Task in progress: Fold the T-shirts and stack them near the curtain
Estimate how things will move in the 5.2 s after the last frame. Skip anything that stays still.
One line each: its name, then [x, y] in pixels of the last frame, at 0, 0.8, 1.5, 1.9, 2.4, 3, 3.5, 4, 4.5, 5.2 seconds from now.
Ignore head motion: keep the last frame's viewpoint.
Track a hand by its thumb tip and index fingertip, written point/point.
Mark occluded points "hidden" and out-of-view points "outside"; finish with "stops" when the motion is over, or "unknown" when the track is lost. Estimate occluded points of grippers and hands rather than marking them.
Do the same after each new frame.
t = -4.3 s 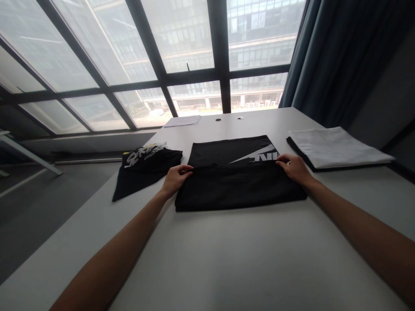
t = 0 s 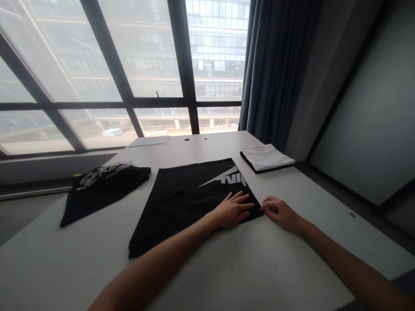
left hand: [250, 214]/[256, 205] [240, 201]/[240, 189] [238, 203]/[236, 191] unknown
right hand: [265, 210]/[262, 212] [254, 218]/[246, 204] stops

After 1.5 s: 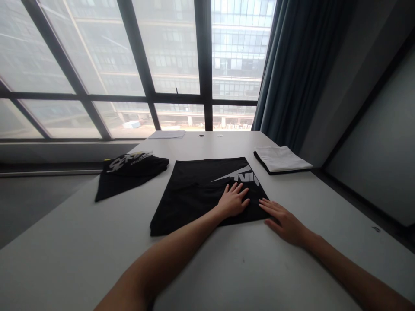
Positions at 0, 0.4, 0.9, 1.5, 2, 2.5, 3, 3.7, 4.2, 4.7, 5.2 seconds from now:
right hand: [265, 220]/[257, 205] [265, 219]/[257, 204] [265, 220]/[257, 205] [265, 220]/[257, 205] [266, 219]/[257, 205] [266, 219]/[257, 205] [266, 219]/[257, 205] [266, 220]/[257, 205] [263, 216]/[255, 201] [251, 215]/[244, 199] [270, 220]/[260, 210]

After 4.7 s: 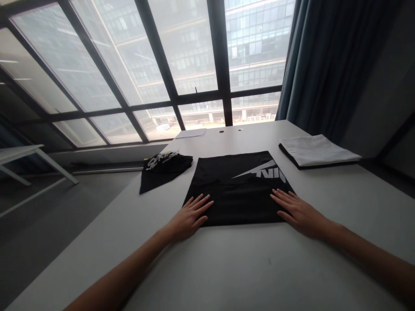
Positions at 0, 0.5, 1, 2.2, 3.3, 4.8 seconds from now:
black Nike T-shirt: [238, 187] [238, 187] [234, 193] [234, 180] [237, 173] [235, 179]
left hand: [206, 217]/[213, 202] [180, 232]/[189, 221] [181, 228]/[190, 221] [202, 168]/[199, 172] [229, 167]/[232, 163] [252, 174]/[249, 166]
right hand: [277, 213]/[269, 195] [301, 220]/[288, 209] [308, 215]/[294, 214] [272, 162]/[271, 163] [288, 160]/[285, 164] [266, 171]/[267, 164]

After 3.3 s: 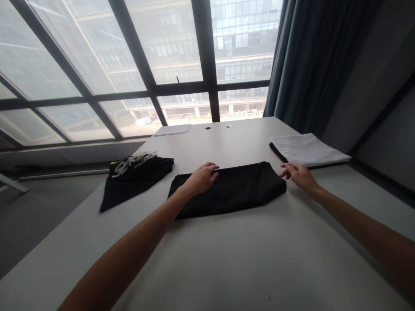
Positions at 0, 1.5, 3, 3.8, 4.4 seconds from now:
black Nike T-shirt: [228, 189] [226, 206] stops
left hand: [218, 174]/[221, 168] [244, 180]/[240, 170] [233, 199]/[229, 182] [202, 180]/[198, 173] [227, 191]/[224, 178]
right hand: [284, 164]/[280, 167] [259, 175]/[259, 167] [238, 191]/[235, 180] [251, 181]/[252, 172] [243, 184]/[243, 174]

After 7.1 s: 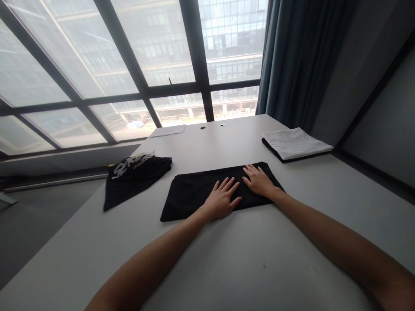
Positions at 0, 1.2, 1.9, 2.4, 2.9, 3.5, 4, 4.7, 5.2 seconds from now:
left hand: [242, 200]/[240, 184] [237, 179]/[234, 168] [239, 183]/[237, 172] [258, 199]/[263, 190] [258, 200]/[263, 190] unknown
right hand: [243, 178]/[242, 169] [243, 176]/[243, 167] [271, 160]/[268, 158] [257, 168]/[254, 161] [268, 161]/[267, 158] [263, 170]/[268, 167] [267, 175]/[267, 172] [243, 167]/[239, 167] [244, 174]/[239, 168]

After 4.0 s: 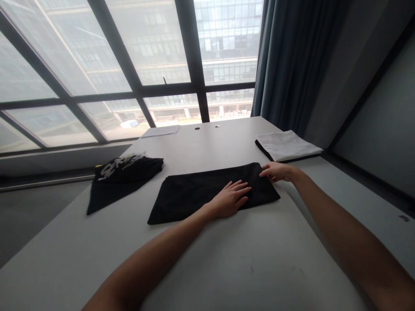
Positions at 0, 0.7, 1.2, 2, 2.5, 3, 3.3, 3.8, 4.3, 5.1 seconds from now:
black Nike T-shirt: [213, 192] [204, 194] [203, 194] [199, 187] [189, 192] [196, 194] [191, 196] [190, 197] [190, 198] [196, 195]
left hand: [248, 198]/[254, 189] [231, 173]/[233, 170] [233, 181]/[232, 171] [210, 165]/[196, 142] [180, 182]/[167, 160] [182, 191]/[171, 168] [174, 196]/[165, 172] [170, 202]/[166, 179] [171, 190]/[172, 175] [192, 196]/[190, 183]
right hand: [258, 177]/[259, 174] [235, 168]/[231, 168] [236, 175]/[231, 170] [221, 198]/[225, 168] [221, 203]/[213, 184] [229, 199]/[217, 187] [226, 202]/[213, 187] [224, 205]/[207, 195] [223, 207]/[204, 203] [210, 181]/[205, 171]

